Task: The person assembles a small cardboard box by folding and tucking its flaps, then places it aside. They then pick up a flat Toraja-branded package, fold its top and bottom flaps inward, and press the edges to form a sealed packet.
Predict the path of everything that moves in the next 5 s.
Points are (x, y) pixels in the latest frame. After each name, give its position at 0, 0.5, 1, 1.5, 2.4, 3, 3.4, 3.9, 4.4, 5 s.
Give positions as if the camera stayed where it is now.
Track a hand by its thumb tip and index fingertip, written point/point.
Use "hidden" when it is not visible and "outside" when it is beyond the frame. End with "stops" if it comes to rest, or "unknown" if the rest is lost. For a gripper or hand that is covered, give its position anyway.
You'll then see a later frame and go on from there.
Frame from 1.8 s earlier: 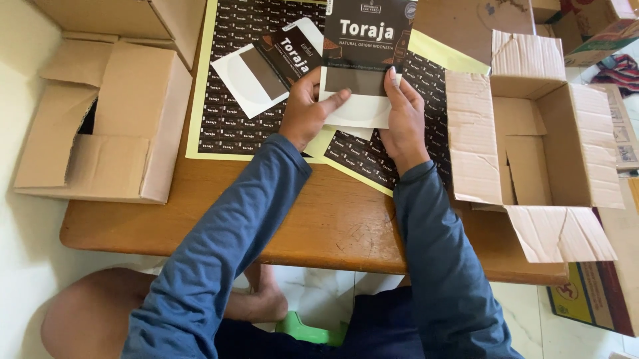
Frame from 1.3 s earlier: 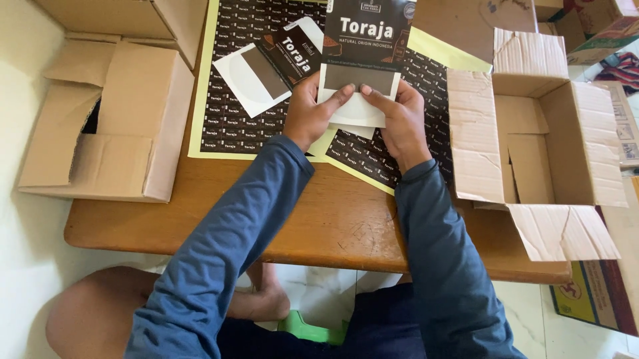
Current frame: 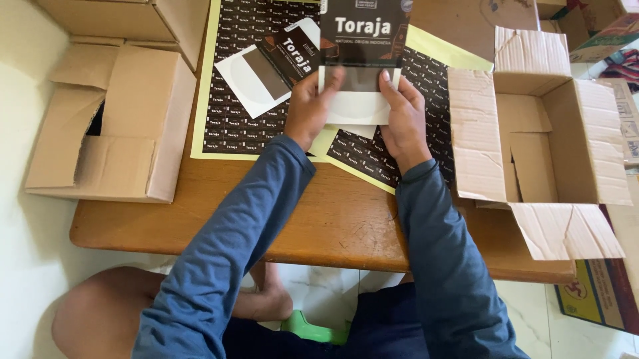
white pouch with brown Toraja label: (360, 54) (360, 43) (357, 43) (355, 38) (360, 34) (365, 38) (352, 33) (345, 29) (345, 32) (361, 32)
left hand: (338, 74)/(343, 79) (353, 85)/(347, 87) (359, 103)/(342, 85) (352, 92)/(338, 78) (328, 70)/(338, 76) (326, 68)/(342, 81) (312, 64)/(330, 73) (307, 63)/(324, 67) (311, 63)/(327, 68) (346, 86)/(339, 75)
right hand: (386, 78)/(375, 73) (362, 94)/(370, 82) (373, 85)/(373, 80) (362, 94)/(368, 86) (394, 76)/(376, 77) (399, 76)/(384, 72) (375, 100)/(377, 67) (397, 79)/(384, 69) (386, 85)/(382, 77) (387, 83)/(385, 74)

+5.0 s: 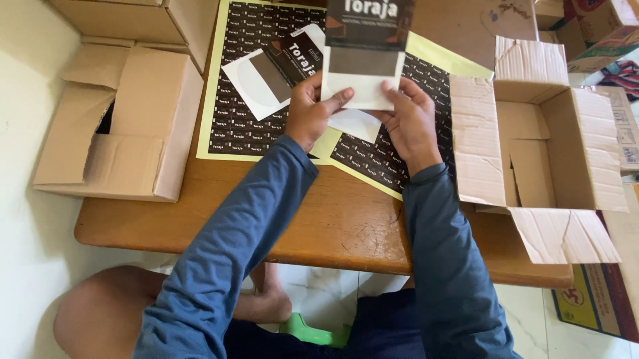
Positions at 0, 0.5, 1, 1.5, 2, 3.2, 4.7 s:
white pouch with brown Toraja label: (365, 37) (373, 41) (365, 56) (370, 50) (366, 56) (376, 61) (366, 70)
left hand: (350, 89)/(343, 78) (335, 73)/(343, 79) (370, 103)/(353, 78) (356, 77)/(352, 77) (361, 87)/(352, 85) (352, 78)/(349, 76) (349, 76)/(351, 89)
right hand: (390, 87)/(388, 78) (382, 88)/(381, 81) (376, 96)/(380, 82) (392, 85)/(387, 80) (384, 85)/(382, 84) (387, 76)/(391, 77) (375, 86)/(379, 80)

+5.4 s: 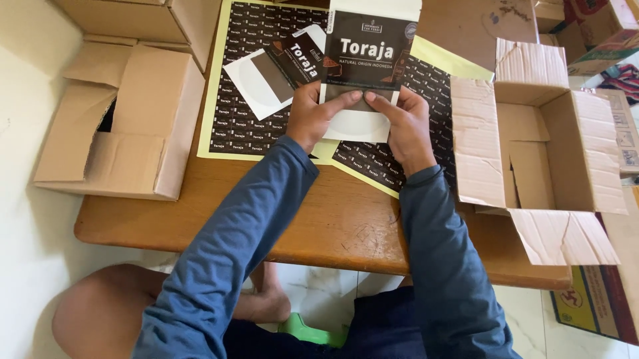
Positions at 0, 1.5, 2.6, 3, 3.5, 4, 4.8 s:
white pouch with brown Toraja label: (364, 71) (368, 46) (362, 35) (379, 45) (370, 66) (359, 66) (355, 82)
left hand: (364, 98)/(353, 96) (328, 72)/(339, 79) (344, 83)/(336, 69) (360, 92)/(352, 82) (369, 100)/(353, 66) (358, 90)/(347, 79) (362, 93)/(347, 97)
right hand: (368, 94)/(373, 90) (378, 90)/(380, 85) (396, 86)/(384, 83) (380, 101)/(388, 84) (388, 87)/(373, 86) (381, 94)/(381, 83) (371, 98)/(376, 95)

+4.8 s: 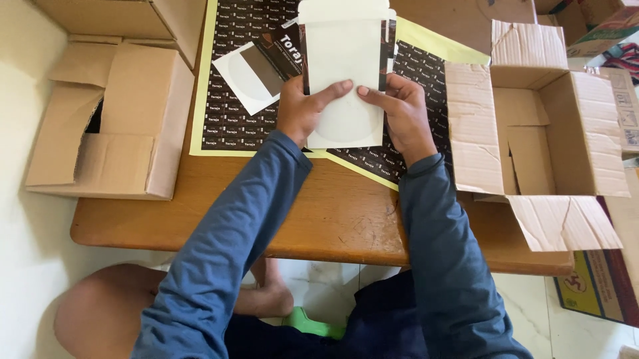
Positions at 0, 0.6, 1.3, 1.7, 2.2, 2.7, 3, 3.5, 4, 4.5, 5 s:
white pouch with brown Toraja label: (344, 74) (346, 89) (350, 120) (353, 133) (351, 135) (351, 137) (352, 137) (354, 135) (354, 132) (357, 129) (358, 127)
right hand: (362, 90)/(367, 87) (359, 87)/(365, 78) (363, 87)/(370, 84) (365, 88)/(371, 94) (363, 90)/(368, 97) (362, 90)/(370, 81) (366, 89)/(377, 72) (364, 90)/(376, 70) (373, 84)/(385, 67) (378, 86)/(387, 65) (382, 85)/(391, 65)

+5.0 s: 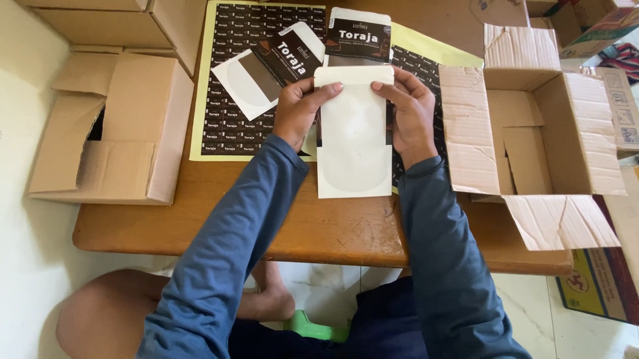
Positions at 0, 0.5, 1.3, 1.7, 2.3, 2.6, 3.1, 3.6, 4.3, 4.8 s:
white pouch with brown Toraja label: (354, 131) (356, 129) (355, 125) (355, 125) (353, 125) (350, 129) (348, 134) (347, 135) (347, 134) (349, 144)
left hand: (337, 90)/(334, 87) (334, 87)/(333, 86) (329, 81)/(323, 88) (328, 78)/(321, 86) (326, 80)/(322, 88) (326, 74)/(327, 101) (328, 73)/(313, 112) (336, 85)/(321, 111) (350, 96)/(335, 101) (350, 99)/(341, 93)
right hand: (377, 89)/(385, 69) (385, 84)/(391, 64) (383, 78)/(381, 77) (385, 71)/(379, 81) (384, 74)/(379, 87) (384, 80)/(381, 93) (383, 76)/(382, 110) (367, 85)/(366, 95) (364, 82)/(364, 95) (354, 90)/(362, 96)

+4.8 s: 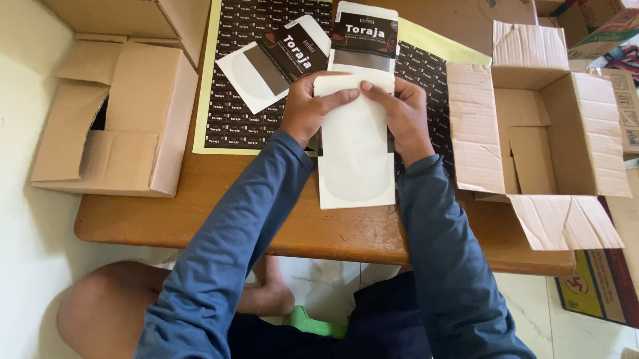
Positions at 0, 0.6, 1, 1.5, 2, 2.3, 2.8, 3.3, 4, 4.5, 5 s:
white pouch with brown Toraja label: (355, 140) (354, 136) (353, 129) (352, 124) (355, 119) (352, 114) (357, 109) (357, 98) (351, 92) stops
left hand: (359, 93)/(349, 87) (360, 94)/(349, 99) (352, 75)/(342, 99) (347, 75)/(331, 102) (351, 85)/(343, 91) (351, 92)/(341, 85) (346, 75)/(331, 102) (359, 92)/(345, 97) (339, 76)/(335, 93) (340, 75)/(331, 95) (357, 93)/(325, 60)
right hand: (363, 85)/(370, 92) (384, 73)/(379, 92) (363, 83)/(370, 94) (358, 91)/(367, 98) (382, 75)/(372, 90) (360, 97)/(364, 94) (382, 69)/(376, 87) (368, 83)/(373, 88) (368, 102)/(365, 81) (368, 101)/(367, 80) (385, 77)/(369, 79)

